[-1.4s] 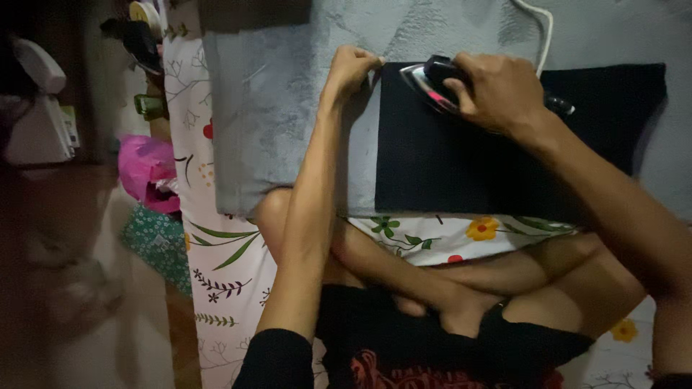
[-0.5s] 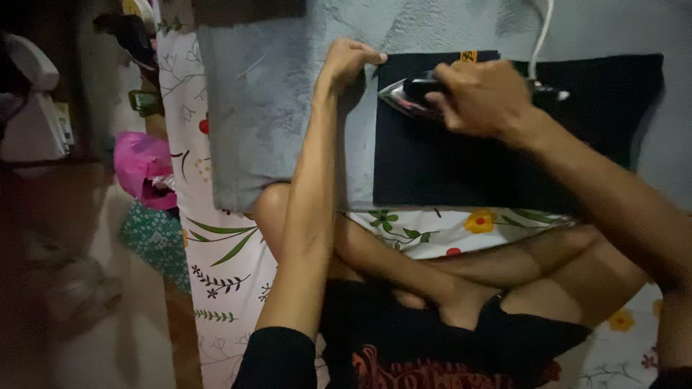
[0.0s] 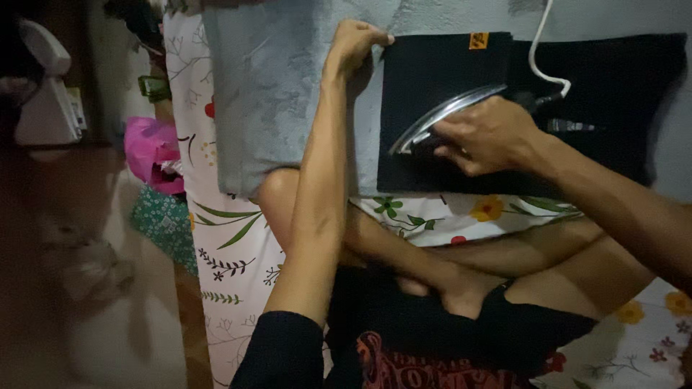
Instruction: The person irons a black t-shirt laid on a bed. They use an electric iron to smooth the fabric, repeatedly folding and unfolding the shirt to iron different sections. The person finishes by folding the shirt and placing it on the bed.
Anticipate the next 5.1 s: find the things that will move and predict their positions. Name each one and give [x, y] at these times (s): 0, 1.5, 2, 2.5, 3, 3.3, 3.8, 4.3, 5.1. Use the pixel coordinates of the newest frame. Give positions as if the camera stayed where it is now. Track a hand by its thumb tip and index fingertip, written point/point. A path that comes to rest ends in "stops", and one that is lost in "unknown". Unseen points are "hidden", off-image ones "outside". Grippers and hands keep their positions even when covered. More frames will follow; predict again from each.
electric iron with white cord: [460, 122] [439, 122] [436, 142] [451, 145] [452, 159] [446, 154] [444, 145] [444, 166] outside
left hand: [388, 40]/[385, 40] [378, 182]/[366, 185] [373, 183]/[366, 181] [375, 180]/[365, 179] [370, 179]/[367, 176] [365, 175]/[364, 172] [340, 154]/[348, 150] [335, 149]/[343, 145] [361, 151]/[365, 161]
right hand: [444, 151]/[458, 137] [415, 140]/[435, 125] [412, 158]/[424, 138] [433, 175]/[450, 161] [434, 192]/[440, 171] [431, 185]/[441, 166] [417, 166]/[438, 159] [429, 197]/[427, 172] outside

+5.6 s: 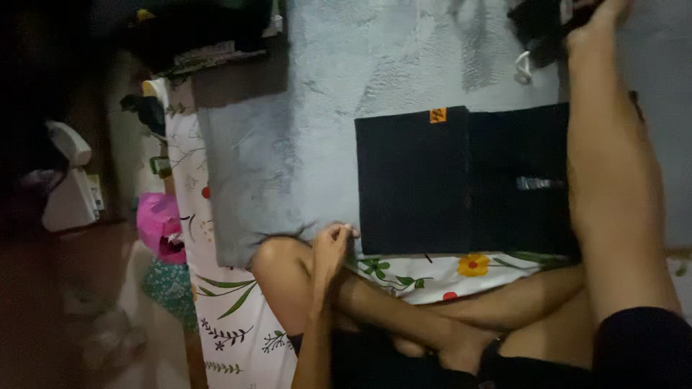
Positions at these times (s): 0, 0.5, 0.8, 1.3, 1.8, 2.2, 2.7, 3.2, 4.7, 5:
electric iron with white cord: [546, 24] [525, 48] [525, 48] [525, 48] [525, 48] [525, 48] [525, 48] [525, 48] hidden [476, 184]
black t-shirt with blue and yellow print: [487, 182] [487, 182] [472, 164] [386, 207] [446, 195] [444, 192] [452, 196] stops
left hand: [347, 225]/[354, 234] [367, 223]/[359, 230] [359, 229]/[353, 234] [310, 280]/[298, 288] [520, 292]/[505, 296] [528, 279]/[509, 259] [458, 227]/[444, 194] [431, 177]/[415, 140] [388, 203]/[376, 204] [393, 205]/[388, 206]
right hand: outside [447, 50]/[443, 47] [352, 124]/[347, 105] [297, 110]/[283, 99] [517, 122]/[511, 117] [537, 123]/[520, 111] [480, 185]/[507, 146] [442, 213]/[471, 177] unknown

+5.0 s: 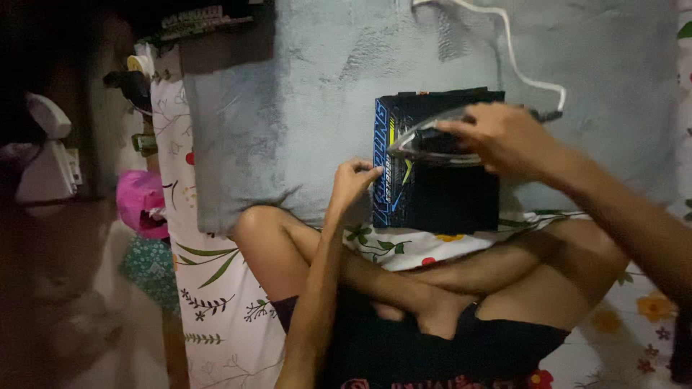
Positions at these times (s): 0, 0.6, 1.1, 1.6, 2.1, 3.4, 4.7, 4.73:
electric iron with white cord: [454, 138] [457, 144] [475, 135] [465, 121] [446, 119] [479, 143] [458, 139] [457, 136]
black t-shirt with blue and yellow print: [438, 162] [438, 162] [438, 162] [438, 162] [438, 162] [432, 157] [412, 110] [412, 110]
left hand: [379, 169]/[375, 171] [378, 171]/[373, 177] [378, 171]/[373, 175] [371, 130]/[362, 140] [371, 110]/[369, 115] [381, 97]/[372, 101] [391, 56]/[376, 41] [390, 56]/[375, 41]
right hand: [467, 146]/[440, 122] [459, 146]/[444, 117] [480, 140]/[470, 111] [470, 127]/[461, 94] [447, 121]/[440, 93] [479, 149]/[471, 126] [448, 143]/[457, 124] [446, 139]/[457, 120]

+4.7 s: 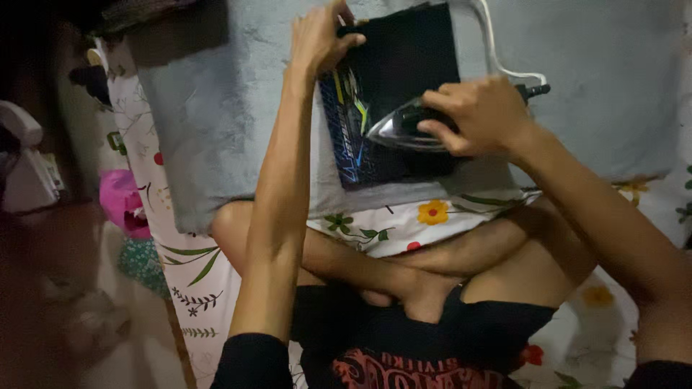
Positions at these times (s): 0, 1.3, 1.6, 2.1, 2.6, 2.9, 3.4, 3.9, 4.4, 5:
electric iron with white cord: [435, 124] [454, 160] [445, 136] [455, 136] [472, 133] [458, 145] [452, 149] [448, 149] [443, 155] [451, 160]
left hand: [365, 41]/[348, 26] [347, 84]/[338, 52] [356, 140]/[342, 107] [357, 143]/[341, 112] [355, 144]/[340, 114] [355, 145]/[339, 114] [351, 146]/[337, 116] [354, 147]/[336, 117] [362, 176]/[338, 179] [357, 185]/[341, 185]
right hand: [424, 129]/[435, 107] [442, 175]/[450, 156] [428, 154]/[451, 140] [432, 142]/[459, 134] [452, 134]/[474, 127] [437, 159]/[463, 147] [432, 157]/[455, 144] [424, 169]/[444, 152] [424, 180]/[445, 168] [430, 179]/[448, 165]

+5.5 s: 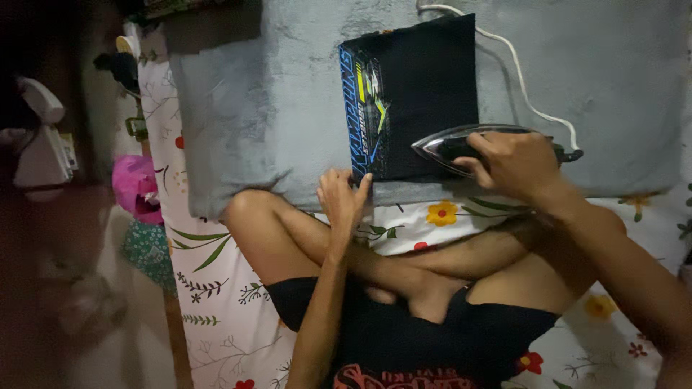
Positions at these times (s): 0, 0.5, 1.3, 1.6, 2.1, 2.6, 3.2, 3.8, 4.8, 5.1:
electric iron with white cord: [480, 149] [466, 148] [443, 126] [491, 113] [530, 89] [466, 125] [495, 126] [522, 112] [471, 95] [432, 77]
left hand: [370, 176]/[353, 177] [365, 175]/[353, 178] [359, 147]/[347, 157] [357, 148]/[348, 156] [364, 152]/[347, 160] [367, 154]/[348, 163] [366, 156]/[346, 163] [390, 174]/[382, 162] [377, 123]/[367, 90] [378, 104]/[357, 73]
right hand: [458, 163]/[485, 153] [445, 168]/[466, 153] [424, 153]/[447, 132] [471, 135]/[492, 117] [508, 116]/[537, 103] [442, 143]/[470, 133] [473, 136]/[498, 126] [491, 132]/[524, 121] [451, 95]/[476, 90] [406, 66]/[431, 61]

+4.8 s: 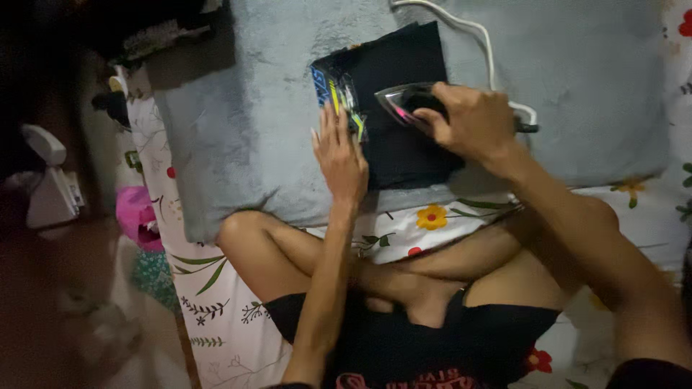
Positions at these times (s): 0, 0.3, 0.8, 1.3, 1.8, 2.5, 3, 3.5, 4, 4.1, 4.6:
electric iron with white cord: [438, 110] [400, 96] [379, 74] [378, 83] [369, 76] [366, 86] [381, 120] [387, 142] [387, 155] [377, 142] [371, 156]
left hand: [355, 143]/[342, 113] [356, 124]/[332, 98] [321, 71]/[313, 71] [323, 53]/[318, 57] [323, 55]/[319, 62] [327, 57]/[322, 63] [327, 60]/[323, 65] [328, 62]/[323, 67] [328, 60]/[322, 65] [327, 60]/[322, 66] [325, 57]/[316, 64]
right hand: [419, 112]/[443, 105] [374, 88]/[398, 82] [352, 68]/[374, 59] [350, 104]/[370, 87] [336, 92]/[356, 76] [341, 101]/[357, 84] [359, 143]/[380, 128] [369, 172]/[387, 156] [371, 178]/[380, 160] [356, 165]/[371, 149] [353, 187]/[369, 170]

